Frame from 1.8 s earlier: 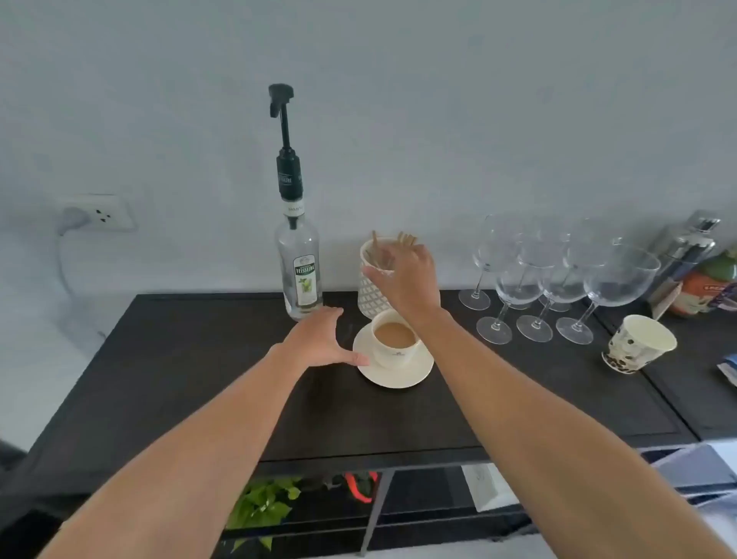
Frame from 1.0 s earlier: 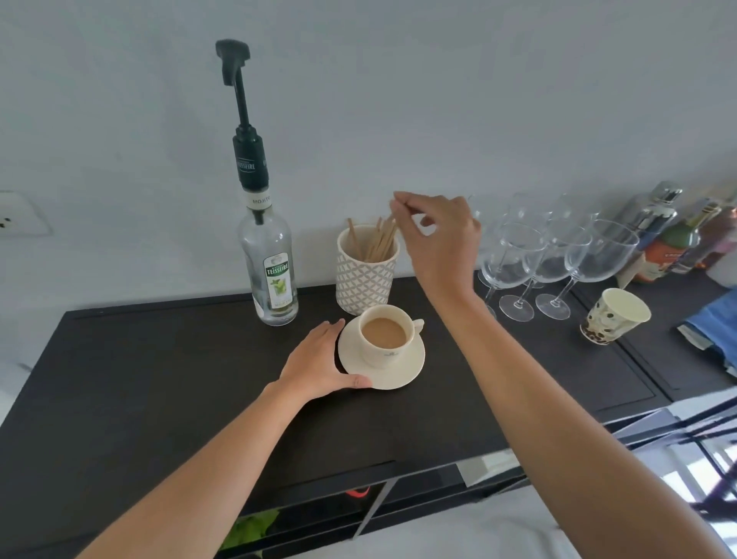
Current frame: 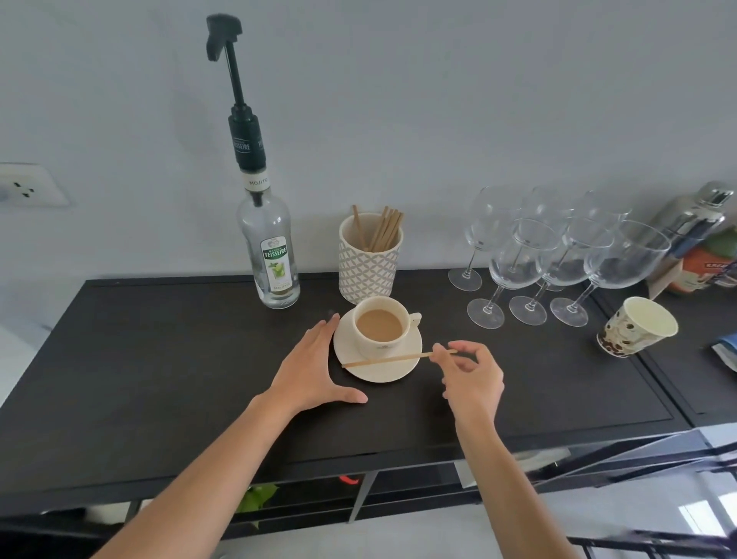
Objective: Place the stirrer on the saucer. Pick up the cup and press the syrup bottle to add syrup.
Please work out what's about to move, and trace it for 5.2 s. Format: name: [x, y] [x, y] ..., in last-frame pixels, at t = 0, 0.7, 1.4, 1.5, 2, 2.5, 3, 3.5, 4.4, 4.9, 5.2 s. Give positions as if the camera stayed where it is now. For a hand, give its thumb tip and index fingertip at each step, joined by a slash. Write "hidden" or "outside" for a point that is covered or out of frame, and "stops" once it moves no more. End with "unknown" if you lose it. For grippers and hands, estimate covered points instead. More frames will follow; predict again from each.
wooden stirrer: [394, 358] [384, 362] [293, 368] stops
white coffee cup: [380, 326] [380, 326] [363, 327] [354, 328] [301, 331] [275, 330] [274, 330] [267, 315] [219, 153] [227, 134] [220, 124]
white saucer: [378, 345] [378, 345] [363, 347] [356, 348] [299, 352] [263, 351] [247, 350] stops
left hand: [371, 396]/[335, 311] [378, 390]/[343, 308] [363, 383]/[324, 305] [355, 384]/[315, 306] [300, 391]/[262, 311] [269, 390]/[238, 311] [281, 366]/[258, 324] [274, 347]/[255, 301] [251, 185]/[225, 142] [254, 163]/[233, 123] [248, 154]/[224, 112]
right hand: [437, 342]/[451, 344] [428, 350]/[436, 337] [407, 342]/[416, 312] [397, 342]/[407, 312] [349, 346]/[358, 314] [321, 351]/[334, 318] [322, 328]/[315, 316] [309, 314]/[305, 306] [286, 144]/[276, 118] [187, 9]/[201, 28] [196, 21]/[211, 38]

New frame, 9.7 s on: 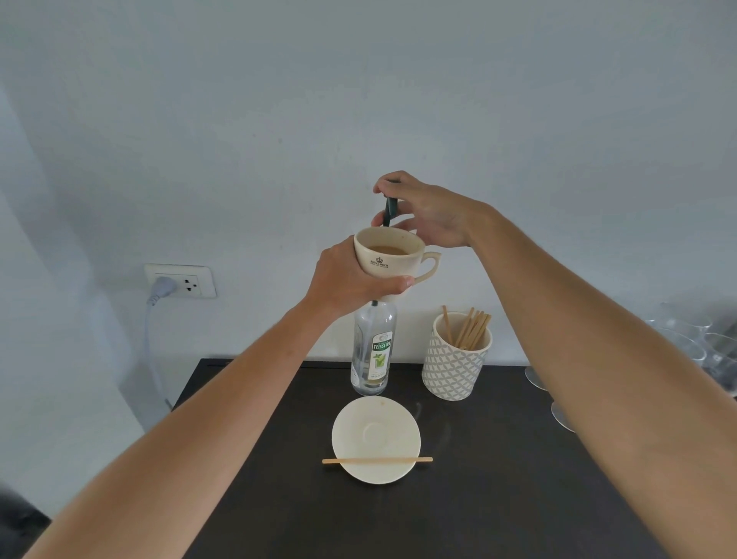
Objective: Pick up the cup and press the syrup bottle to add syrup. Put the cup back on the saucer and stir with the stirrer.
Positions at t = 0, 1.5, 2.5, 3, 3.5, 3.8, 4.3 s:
white coffee cup: [389, 254] [388, 270] [387, 371] [384, 395] [377, 406] [376, 414] [377, 417]
left hand: [409, 279]/[386, 242] [411, 298]/[382, 254] [410, 404]/[384, 352] [393, 434]/[392, 388] [392, 442]/[377, 394] [389, 451]/[377, 403] [390, 455]/[379, 403]
right hand: [378, 187]/[375, 195] [409, 185]/[403, 191] [398, 380]/[396, 350] [396, 407]/[394, 372] [392, 419]/[390, 382] [393, 429]/[388, 390] [391, 430]/[393, 393]

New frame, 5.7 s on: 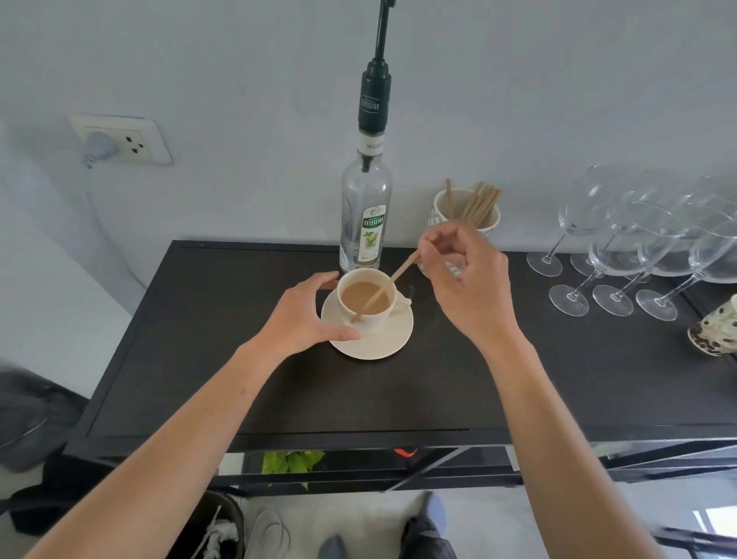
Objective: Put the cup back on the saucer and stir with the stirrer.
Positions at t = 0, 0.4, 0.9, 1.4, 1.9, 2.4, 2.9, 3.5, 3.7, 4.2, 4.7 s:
wooden stirrer: [387, 284] [368, 268] [375, 275] [362, 283] [363, 267] [376, 270] [363, 262] [374, 264] [358, 272] [373, 257] [358, 272]
left hand: [364, 335]/[338, 272] [376, 333]/[346, 282] [378, 329]/[352, 281] [378, 329]/[350, 282] [384, 327]/[354, 274] [389, 323]/[356, 273] stops
right hand: [426, 244]/[426, 243] [381, 238]/[381, 235] [374, 247]/[367, 240] [363, 246]/[358, 243] [370, 240]/[367, 236] [375, 239]/[371, 232] [372, 234]/[370, 231] [362, 241]/[369, 244] [357, 233]/[360, 234] [361, 230]/[365, 231] [356, 236]/[355, 234]

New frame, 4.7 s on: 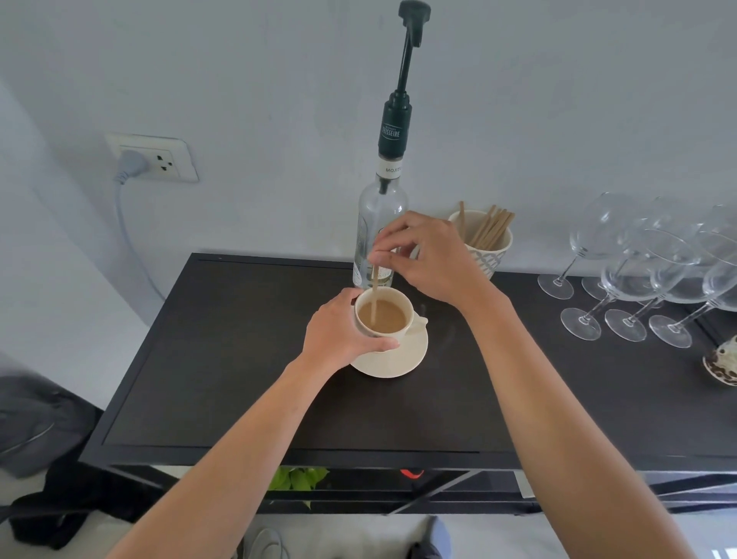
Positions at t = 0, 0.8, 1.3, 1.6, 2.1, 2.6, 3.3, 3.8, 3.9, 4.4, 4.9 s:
wooden stirrer: [374, 290] [379, 274] [385, 284] [392, 283] [371, 281] [392, 274] [392, 287] [385, 274] [389, 288] [393, 279] [376, 278]
right hand: [373, 256]/[372, 254] [371, 245]/[370, 244] [377, 254]/[379, 254] [379, 251]/[383, 251] [371, 249]/[372, 250] [384, 248]/[395, 253] [381, 250]/[390, 254] [378, 246]/[389, 250] [377, 254]/[386, 258] [381, 246]/[391, 250] [378, 247]/[390, 252]

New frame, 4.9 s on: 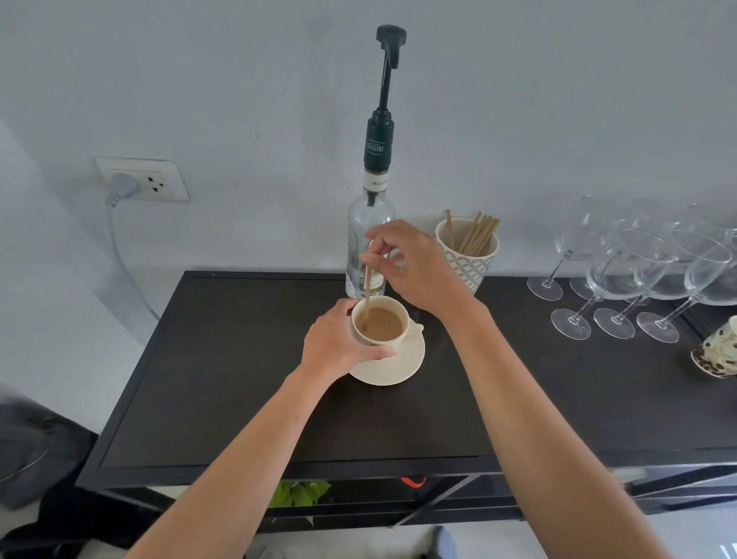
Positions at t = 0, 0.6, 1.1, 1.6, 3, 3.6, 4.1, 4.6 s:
wooden stirrer: [367, 288] [367, 288] [380, 299] [382, 287] [374, 283] [369, 289] [378, 299] [384, 290]

